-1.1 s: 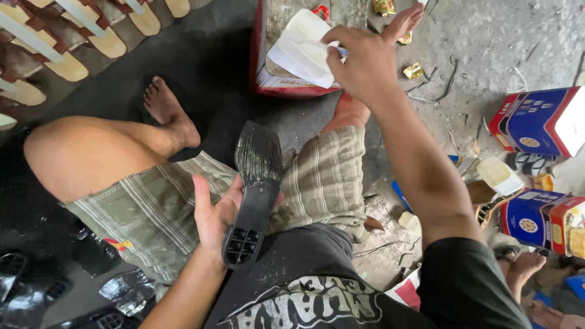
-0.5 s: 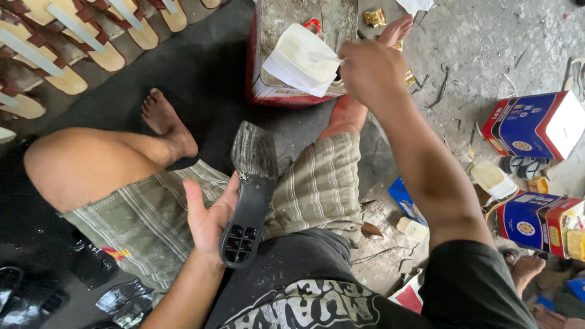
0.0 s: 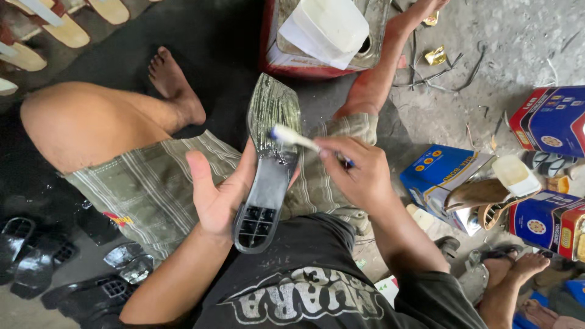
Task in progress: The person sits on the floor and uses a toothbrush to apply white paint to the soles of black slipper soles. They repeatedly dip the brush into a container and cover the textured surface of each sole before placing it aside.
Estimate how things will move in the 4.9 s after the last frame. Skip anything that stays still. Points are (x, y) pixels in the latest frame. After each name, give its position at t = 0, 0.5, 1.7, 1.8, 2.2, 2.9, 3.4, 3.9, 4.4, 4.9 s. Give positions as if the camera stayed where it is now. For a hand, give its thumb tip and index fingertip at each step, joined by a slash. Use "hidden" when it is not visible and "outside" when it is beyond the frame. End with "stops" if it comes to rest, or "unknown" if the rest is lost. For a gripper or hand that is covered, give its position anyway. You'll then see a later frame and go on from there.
black slipper sole: (271, 164) (280, 168) (273, 153) (271, 157) (269, 158) (252, 114) (264, 112) (229, 93) (235, 96) (175, 174)
white and blue toothbrush: (311, 145) (308, 155) (309, 165) (310, 164) (322, 154) (336, 150) (355, 16) (355, 99) (322, 151) (324, 157)
left hand: (182, 154)/(274, 133) (192, 170)/(279, 141) (177, 167)/(267, 127) (170, 165)/(263, 124) (161, 158)/(264, 127) (270, 191)/(280, 149) (263, 181)/(268, 152) (240, 165)/(246, 129) (253, 186)/(254, 147) (270, 194)/(245, 147)
right hand: (324, 159)/(320, 147) (324, 160)/(321, 153) (321, 172)/(317, 165) (320, 175)/(319, 169) (330, 160)/(331, 155) (314, 173)/(318, 152) (362, 27)/(364, 24) (368, 113)/(363, 102) (338, 154)/(334, 146) (334, 156)/(336, 149)

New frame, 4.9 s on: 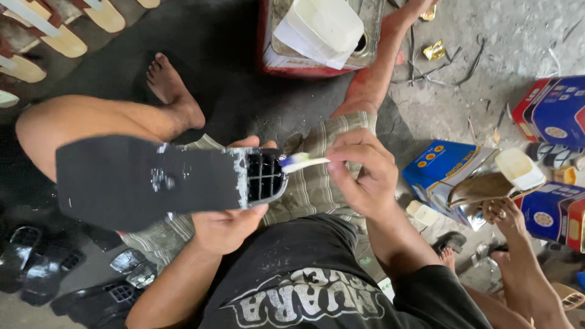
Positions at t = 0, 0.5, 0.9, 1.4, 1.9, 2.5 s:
black slipper sole: (172, 181) (232, 246) (232, 245) outside (125, 200) hidden
white and blue toothbrush: (320, 161) (309, 191) (310, 172) (333, 116) (321, 109) (328, 103)
left hand: (267, 199)/(241, 153) (260, 195)/(235, 176) (269, 204)/(241, 170) outside (97, 209)/(119, 196) (92, 194)/(95, 191)
right hand: (330, 159)/(331, 153) (322, 190)/(321, 184) (316, 180)/(316, 169) (340, 124)/(339, 113) (328, 123)/(326, 115) (332, 121)/(334, 108)

